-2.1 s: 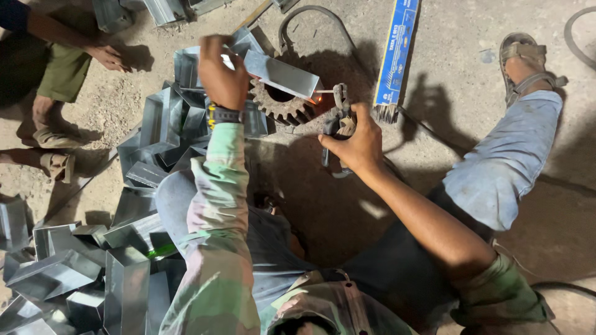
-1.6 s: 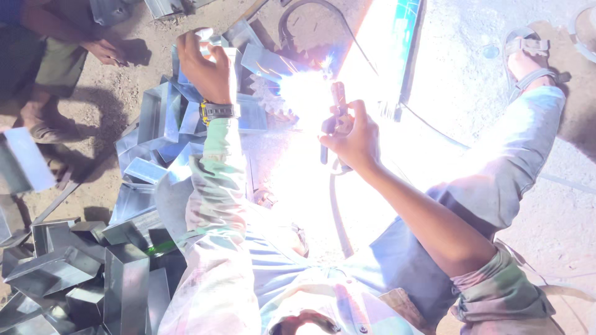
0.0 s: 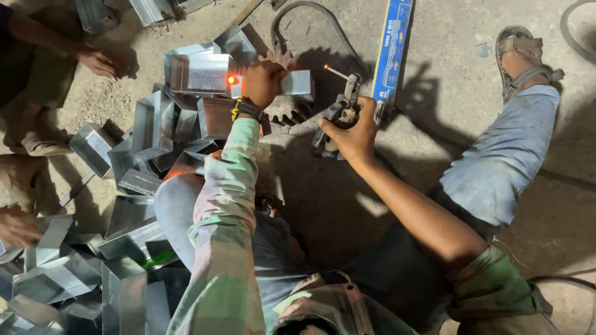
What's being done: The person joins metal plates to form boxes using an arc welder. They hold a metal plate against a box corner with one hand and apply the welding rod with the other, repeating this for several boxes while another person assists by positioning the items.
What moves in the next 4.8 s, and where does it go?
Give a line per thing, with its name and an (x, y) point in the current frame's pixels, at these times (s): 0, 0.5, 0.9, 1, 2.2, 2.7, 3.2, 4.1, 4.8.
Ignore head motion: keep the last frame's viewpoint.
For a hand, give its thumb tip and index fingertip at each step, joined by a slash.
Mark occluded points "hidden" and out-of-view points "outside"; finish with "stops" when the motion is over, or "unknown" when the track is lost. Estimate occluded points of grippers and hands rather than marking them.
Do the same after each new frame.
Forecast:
welding electrode holder with rod: (343, 110) (331, 108) (333, 112) (334, 111) (400, 79) (397, 86) (384, 92) (367, 103) (364, 102)
galvanized sheet metal box: (272, 85) (273, 81) (273, 81) (273, 81) (295, 92) hidden hidden hidden hidden
galvanized sheet metal box: (200, 73) (200, 73) (200, 73) (200, 73) (200, 73) (200, 73) (200, 73) (205, 74) (301, 66)
left hand: (286, 72)/(284, 70) (233, 40)/(230, 35) (219, 29)/(215, 22) (221, 29)/(216, 22) (283, 95)/(286, 83) outside (273, 133)/(270, 130) (240, 88)/(236, 87) (260, 50)/(249, 49)
right hand: (320, 119)/(354, 101) (311, 125)/(342, 103) (310, 125)/(340, 106) (311, 124)/(341, 105) (375, 81)/(414, 78) (373, 88)/(408, 84) (363, 94)/(398, 83) (351, 106)/(382, 85) (343, 112)/(376, 95)

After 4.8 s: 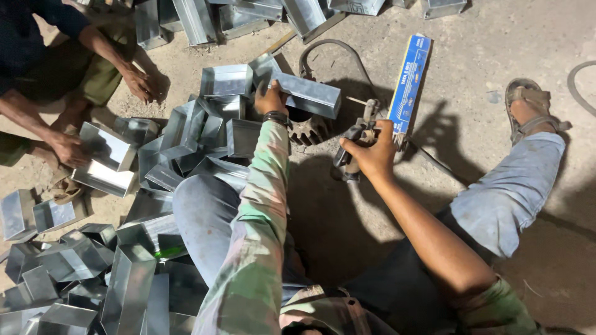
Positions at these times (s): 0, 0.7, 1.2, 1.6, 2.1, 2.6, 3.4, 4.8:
galvanized sheet metal box: (305, 95) (316, 84) (316, 84) (316, 84) (316, 84) (311, 83) stops
left hand: (274, 81)/(264, 79) (218, 63)/(212, 65) (222, 60)/(213, 62) (245, 68)/(233, 67) (246, 67)/(238, 67) (294, 83)/(290, 87) (292, 79)/(286, 84) (211, 60)/(203, 63)

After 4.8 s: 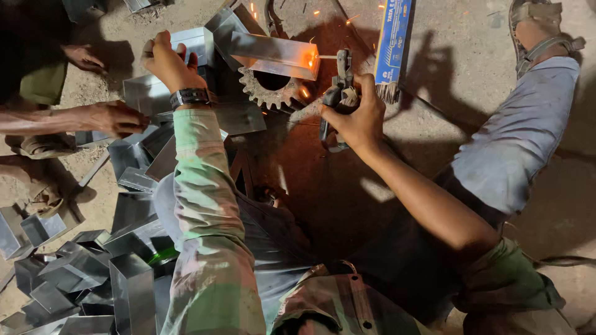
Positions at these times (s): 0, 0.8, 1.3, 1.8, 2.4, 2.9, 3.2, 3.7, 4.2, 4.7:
left hand: (164, 36)/(156, 41) (171, 34)/(158, 40) (174, 34)/(165, 36) (176, 33)/(169, 39) (179, 33)/(170, 36) (180, 32)/(171, 38) (186, 36)/(178, 38) (186, 33)/(176, 35) stops

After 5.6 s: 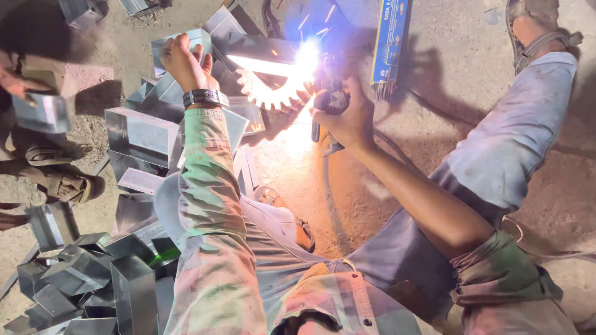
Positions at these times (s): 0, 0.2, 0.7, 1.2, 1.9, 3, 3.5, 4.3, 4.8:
welding electrode holder with rod: (331, 96) (334, 94) (336, 90) (341, 90) (331, 98) (317, 105) (317, 103) (329, 97) (323, 101)
galvanized sheet metal box: (270, 57) (270, 57) (264, 60) (253, 73) (250, 81) (256, 77) (256, 77) (272, 76) (275, 90)
left hand: (181, 36)/(172, 38) (195, 43)/(184, 45) (238, 54)/(240, 46) (237, 58)/(222, 51) (268, 67)/(270, 63) (148, 26)/(145, 21) (168, 21)/(159, 16) (271, 103)/(262, 90) (261, 86)/(262, 70)
right hand: (313, 110)/(336, 90) (320, 105)/(342, 83) (320, 101)/(347, 84) (322, 102)/(355, 86) (313, 109)/(341, 90) (300, 117)/(323, 95) (300, 116)/(326, 95) (310, 107)/(339, 90) (306, 113)/(331, 93)

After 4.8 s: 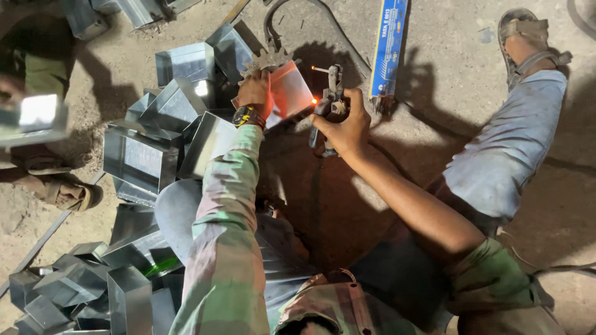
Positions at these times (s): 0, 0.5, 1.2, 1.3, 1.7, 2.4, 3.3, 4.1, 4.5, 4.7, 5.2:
galvanized sheet metal box: (282, 93) (268, 69) (272, 68) (272, 68) (272, 68) (270, 68) (270, 85) (271, 85) (271, 85) (271, 85) (282, 94)
left hand: (267, 89)/(269, 73) (265, 79)/(270, 69) (211, 31)/(209, 25) (209, 34)/(205, 22) (214, 35)/(211, 25) (243, 69)/(235, 79) (284, 73)/(281, 71) (204, 24)/(201, 28) (219, 30)/(218, 29) (238, 43)/(233, 40) (283, 102)/(264, 77)
right hand: (314, 115)/(339, 97) (314, 115)/(339, 95) (313, 112)/(335, 93) (313, 113)/(337, 94) (314, 111)/(334, 91) (317, 104)/(343, 90) (310, 115)/(340, 96) (308, 118)/(333, 100) (308, 123)/(334, 94) (309, 119)/(332, 92) (333, 104)/(335, 102)

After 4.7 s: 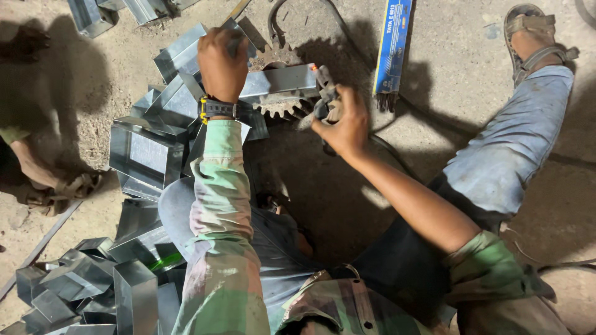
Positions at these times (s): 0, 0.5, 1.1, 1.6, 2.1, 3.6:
welding electrode holder with rod: (327, 102) (339, 108) (329, 103) (335, 103) (329, 103) (330, 109)
galvanized sheet metal box: (277, 82) (287, 91) (284, 82) (282, 83) (278, 83) (278, 83)
left hand: (244, 39)/(238, 36) (288, 100)/(269, 74) (274, 88)/(278, 75) (280, 90)/(277, 69) (233, 36)/(227, 23) (222, 20)/(220, 12)
right hand: (314, 117)/(338, 90) (339, 102)/(341, 100) (323, 116)/(338, 88) (318, 113)/(349, 96) (313, 114)/(343, 98) (319, 112)/(343, 96)

